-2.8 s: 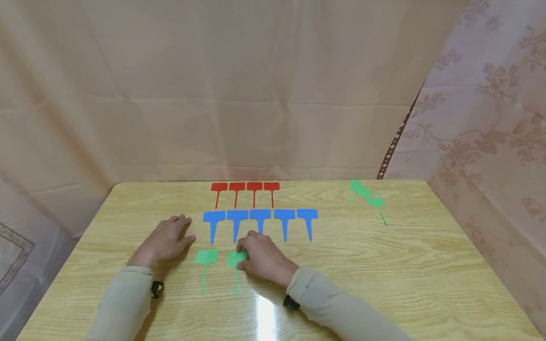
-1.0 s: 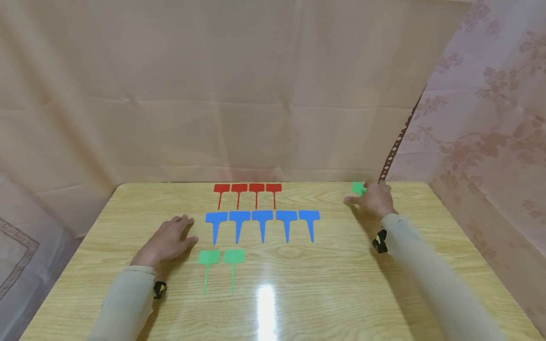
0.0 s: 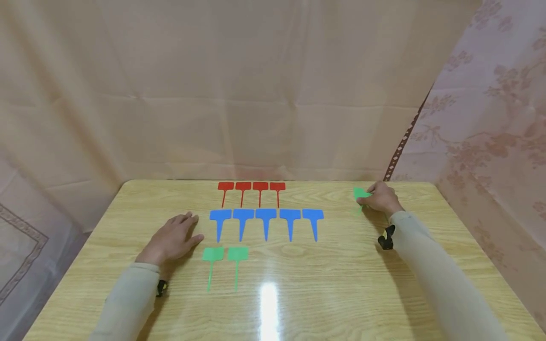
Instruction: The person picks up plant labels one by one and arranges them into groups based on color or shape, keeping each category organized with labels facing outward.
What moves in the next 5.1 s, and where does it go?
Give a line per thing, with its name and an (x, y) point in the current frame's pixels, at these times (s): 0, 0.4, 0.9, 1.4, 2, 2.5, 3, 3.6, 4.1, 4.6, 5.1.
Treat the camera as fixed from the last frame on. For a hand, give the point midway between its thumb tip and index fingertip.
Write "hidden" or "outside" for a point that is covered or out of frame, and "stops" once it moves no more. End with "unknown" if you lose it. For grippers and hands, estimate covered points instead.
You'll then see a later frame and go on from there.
green plant label: (362, 194) (360, 201) (297, 245) (269, 259) stops
right hand: (363, 198) (358, 197) (300, 239) (273, 254) (269, 254) (272, 251) (337, 211) (359, 190) (359, 195) stops

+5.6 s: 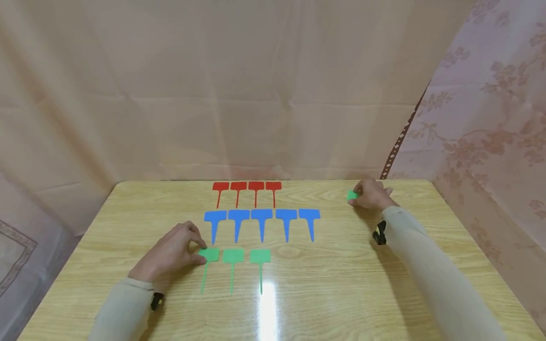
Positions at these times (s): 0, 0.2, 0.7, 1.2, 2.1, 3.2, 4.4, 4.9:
green plant label: (353, 196) (353, 196) (353, 196) (353, 198) (329, 214) (288, 262) stops
left hand: (208, 256) (208, 257) (207, 257) (208, 259) (208, 258) (208, 257) (202, 236) (202, 238)
right hand: (352, 197) (352, 200) (352, 198) (352, 200) (332, 211) (290, 259) stops

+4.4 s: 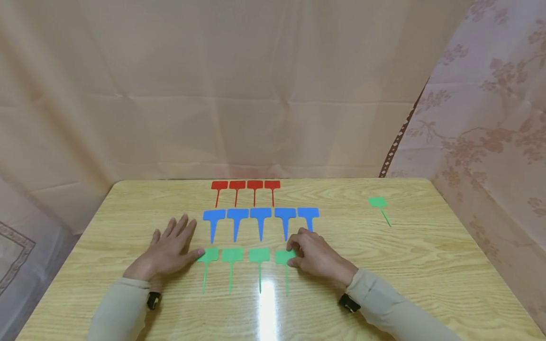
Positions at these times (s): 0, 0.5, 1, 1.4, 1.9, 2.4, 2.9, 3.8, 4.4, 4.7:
green plant label: (379, 206) (379, 206) (379, 206) (379, 206) (379, 206) (379, 206) (379, 206) (375, 206) (328, 244) (315, 255)
right hand: (288, 257) (288, 258) (288, 259) (288, 259) (287, 258) (303, 247) (367, 206) (378, 205) (333, 236) (318, 249)

